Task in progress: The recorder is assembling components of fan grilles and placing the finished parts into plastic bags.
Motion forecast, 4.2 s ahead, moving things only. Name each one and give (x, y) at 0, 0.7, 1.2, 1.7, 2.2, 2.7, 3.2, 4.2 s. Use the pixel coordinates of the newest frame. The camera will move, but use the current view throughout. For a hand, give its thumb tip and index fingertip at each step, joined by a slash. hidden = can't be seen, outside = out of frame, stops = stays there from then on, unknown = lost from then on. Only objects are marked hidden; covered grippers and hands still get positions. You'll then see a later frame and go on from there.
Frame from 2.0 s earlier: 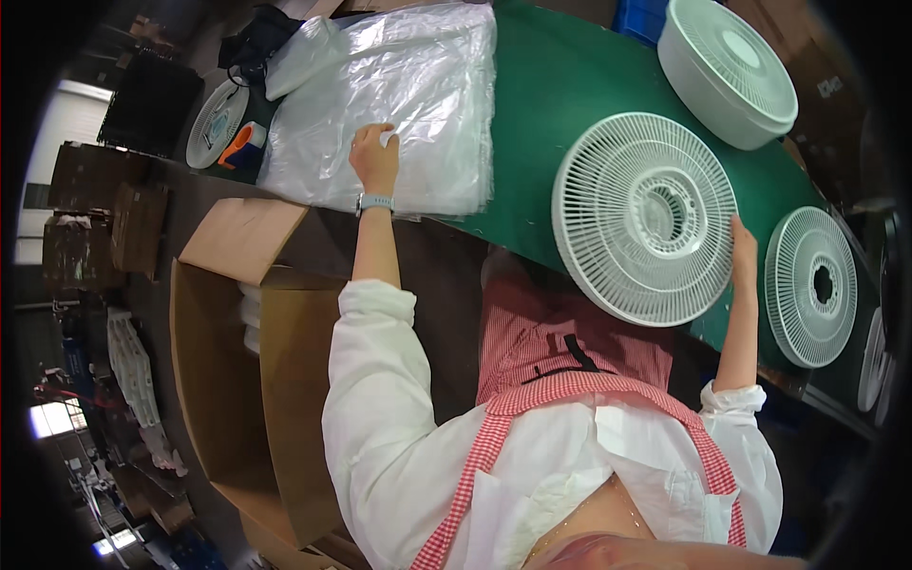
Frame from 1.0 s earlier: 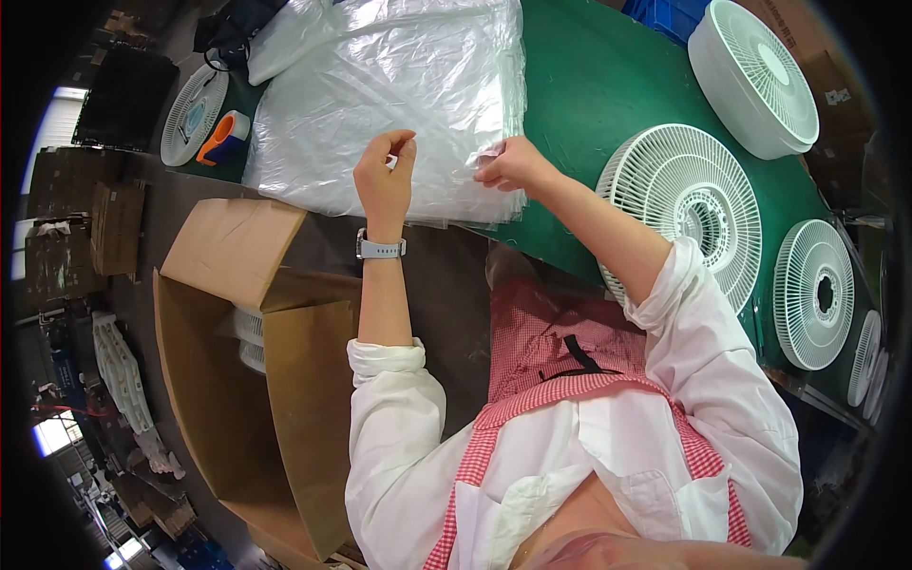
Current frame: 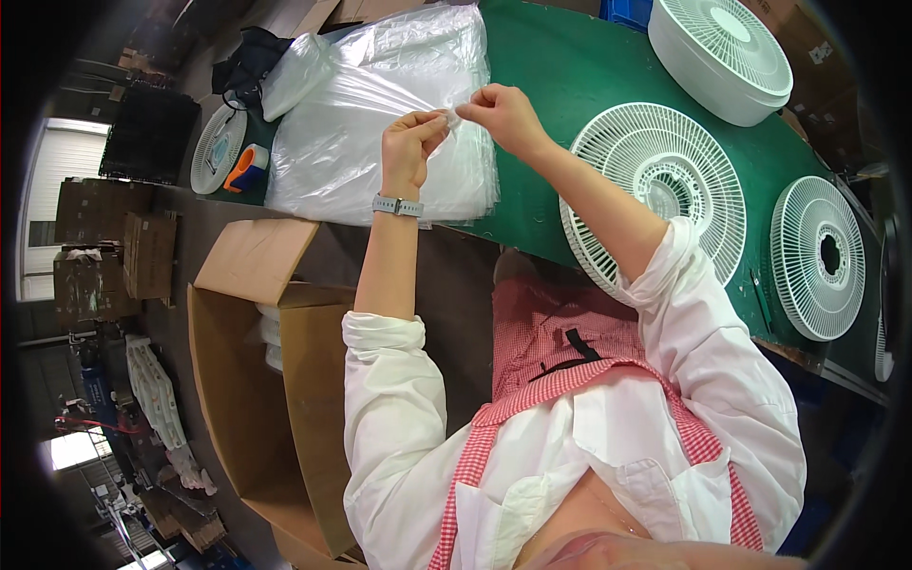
assembled white fan grille: (653, 204) (653, 204) (653, 204) (651, 205) (623, 254) (529, 165) (552, 98) (540, 168)
clear plastic bag: (392, 117) (404, 159) (430, 71) (451, 113) (480, 126) (456, 130) (558, 161) (548, 174)
left hand: (439, 116)/(441, 113) (311, 125)/(305, 107) (378, 201)/(383, 175) (460, 177)/(458, 172) (484, 185)/(490, 154) (450, 226)/(482, 190) (614, 347)/(625, 342) (550, 284)/(544, 279)
right hand: (458, 109)/(470, 114) (561, 164)/(529, 156) (671, 115)/(654, 101) (683, 291)/(649, 287) (738, 301)/(708, 286) (645, 152)/(610, 162) (545, 163)/(526, 164) (603, 283)/(595, 270)

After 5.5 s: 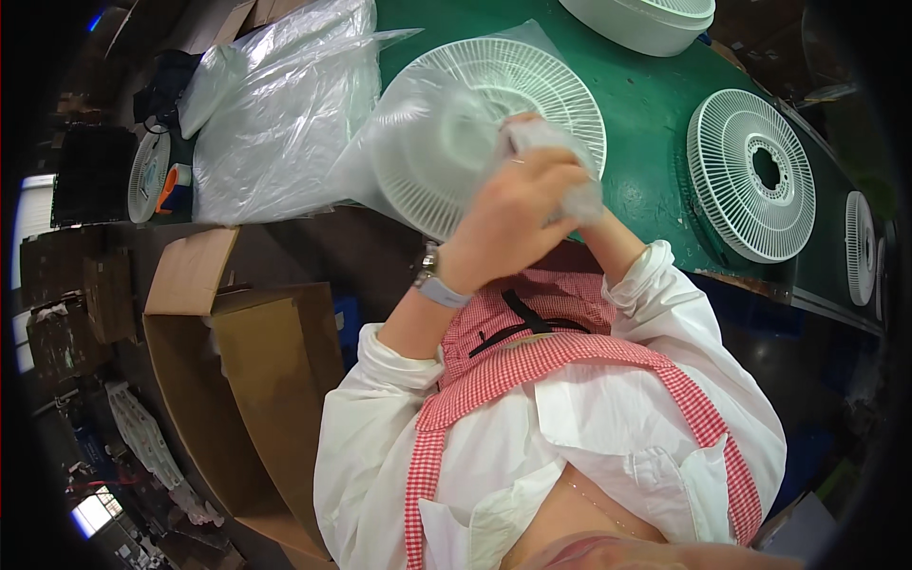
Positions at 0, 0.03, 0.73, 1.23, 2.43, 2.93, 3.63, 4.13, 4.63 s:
assembled white fan grille: (489, 138) (489, 137) (485, 142) (497, 145) (241, 438) hidden hidden hidden hidden
clear plastic bag: (470, 135) (471, 134) (480, 131) (484, 138) (233, 438) hidden hidden hidden hidden
white rear fan grille with center hole: (752, 175) (752, 175) (752, 175) (752, 175) (752, 175) (752, 175) (738, 152) (540, 96) (574, 118)
green utility knife: (693, 222) (693, 222) (693, 222) (693, 222) (693, 222) (693, 222) (693, 222) (696, 205) (735, 127)
left hand: (551, 194)/(548, 132) (545, 195)/(542, 130) (481, 151)/(471, 134) (476, 223)/(471, 215) (229, 464)/(231, 477) (238, 390)/(251, 384) (607, 220)/(639, 172) outside (665, 95)/(695, 28)
right hand: (491, 181)/(495, 132) (488, 170)/(492, 131) (496, 156)/(513, 154) (445, 156)/(490, 158) (285, 311)/(269, 304) (489, 199)/(491, 189) (776, 204)/(769, 188) (701, 223)/(714, 212) (718, 113)/(732, 95)

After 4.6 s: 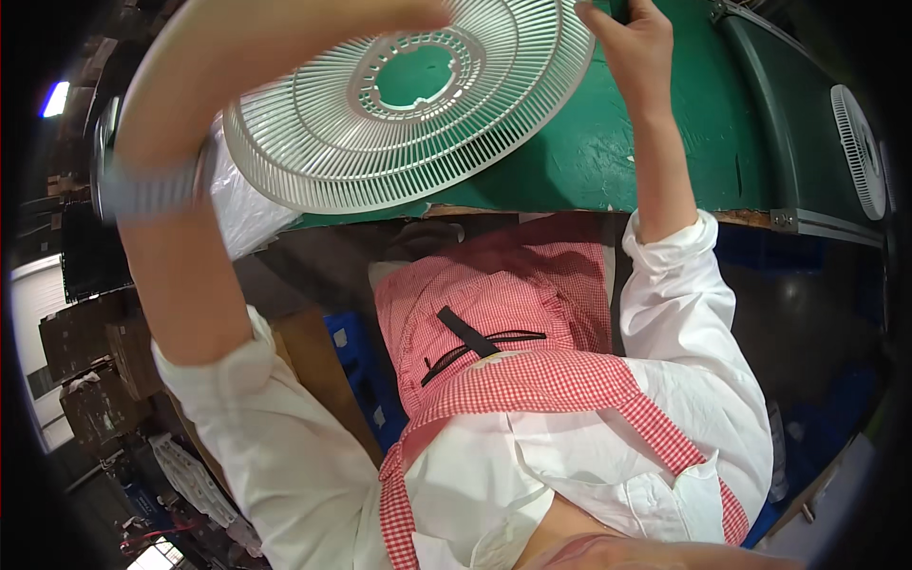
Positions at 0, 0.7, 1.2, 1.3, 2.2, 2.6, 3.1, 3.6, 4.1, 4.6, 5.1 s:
white rear fan grille with center hole: (409, 83) (361, 120) (358, 155) (358, 156) (378, 151) (382, 150) (385, 148) (388, 147) stops
green utility knife: (620, 11) (556, 134) (410, 222) (406, 224) (401, 213) (408, 206) (406, 206) (418, 216) (408, 197) (417, 204) (429, 212)
left hand: (400, 7)/outside (228, 154)/(210, 119) (237, 139)/(214, 92) (231, 141)/(212, 101) (235, 103)/(246, 64) (236, 84)/(240, 27) (247, 71)/outside (262, 60)/outside (279, 49)/(264, 4) (262, 49)/(253, 11) (249, 55)/(243, 23)
right hand: (586, 3)/outside (545, 142)/(538, 109) (426, 227)/(417, 203) (425, 230)/(423, 207) (415, 211)/(416, 191) (425, 212)/(434, 193) (422, 213)/(431, 194) (427, 218)/(437, 201) (422, 205)/(432, 186) (432, 209)/(439, 189) (442, 217)/(453, 199)

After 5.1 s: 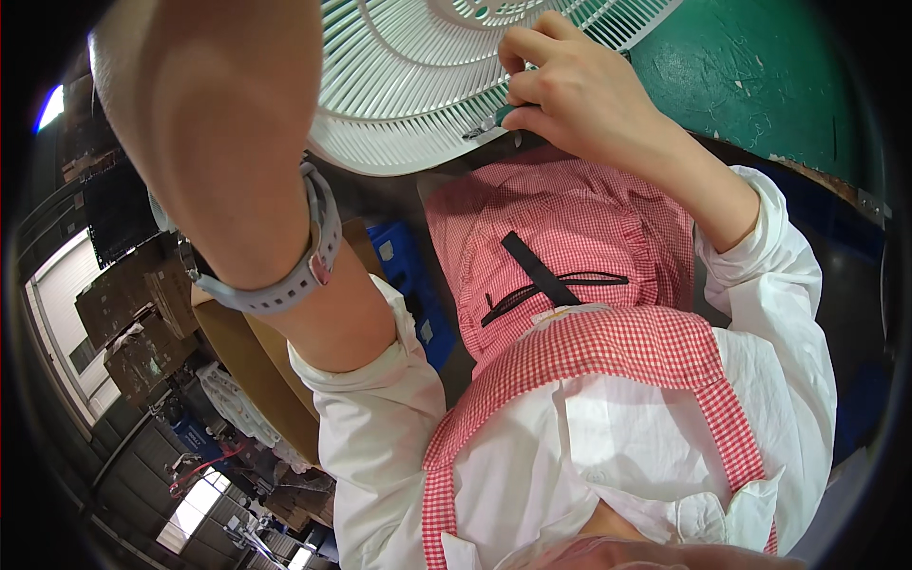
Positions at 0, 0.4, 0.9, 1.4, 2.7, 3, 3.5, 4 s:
white rear fan grille with center hole: (456, 37) (456, 38) (460, 35) (467, 31) (474, 31) (463, 36) (472, 33) (488, 28)
green utility knife: (503, 117) (488, 96) (506, 109) (527, 98) (515, 84) (526, 108) (542, 97) (535, 86)
right hand: (521, 125)/(535, 103) (506, 106)/(517, 84) (523, 119)/(534, 96) (545, 106)/(557, 88) (536, 91)/(544, 74) (546, 114)/(558, 96) (559, 103)/(570, 81) (550, 90)/(561, 72)

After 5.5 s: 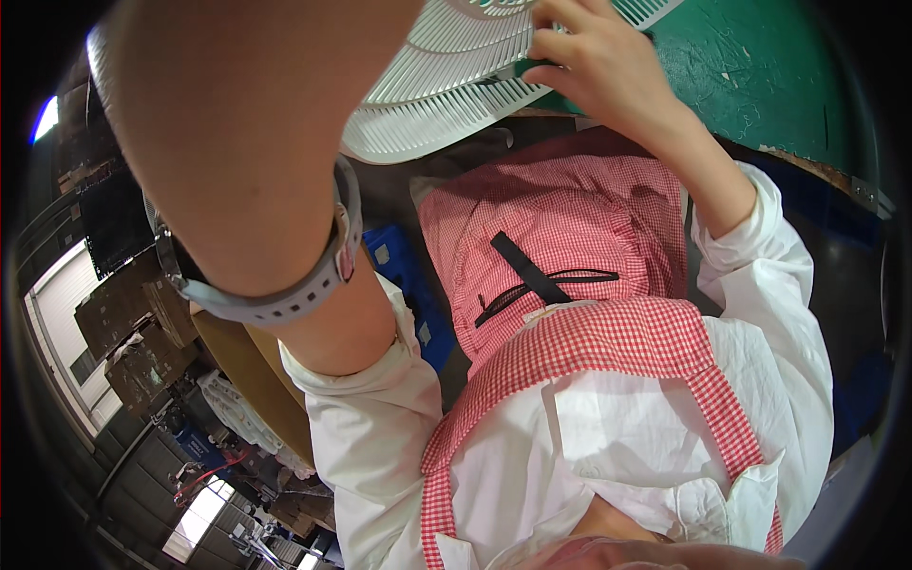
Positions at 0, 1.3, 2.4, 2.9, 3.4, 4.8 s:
white rear fan grille with center hole: (470, 36) (570, 70) outside outside (462, 7) (506, 185)
green utility knife: (524, 68) (823, 117) stops
right hand: (541, 67)/(548, 54) (784, 46)/(724, 23) unknown

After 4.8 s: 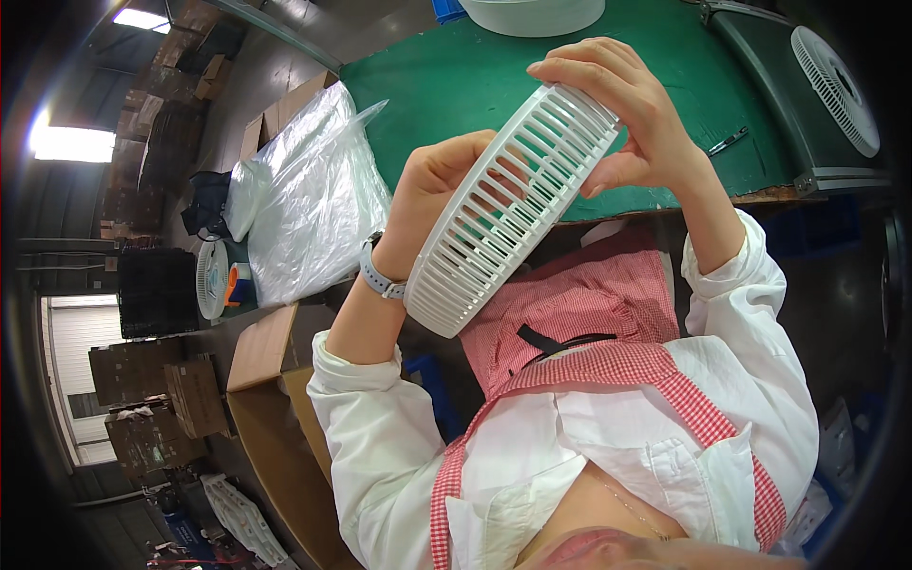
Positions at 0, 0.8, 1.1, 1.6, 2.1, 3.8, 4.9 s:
white rear fan grille with center hole: (513, 209) (482, 180) (467, 179) (478, 210) (526, 241) (552, 195) (561, 224)
white front fan grille with solid hub: hidden outside outside outside (507, 70) (540, 139) (549, 160)
left hand: (516, 187)/(519, 176) (406, 268)/(364, 186) (410, 263)/(362, 196) (438, 290)/(394, 239) (497, 313)/(468, 263) (532, 238)/(473, 68) (577, 272)/(533, 78)
right hand: (582, 213)/(542, 71) outside outside outside (553, 6)/outside (602, 140)/(571, 125) (614, 190)/(559, 150)

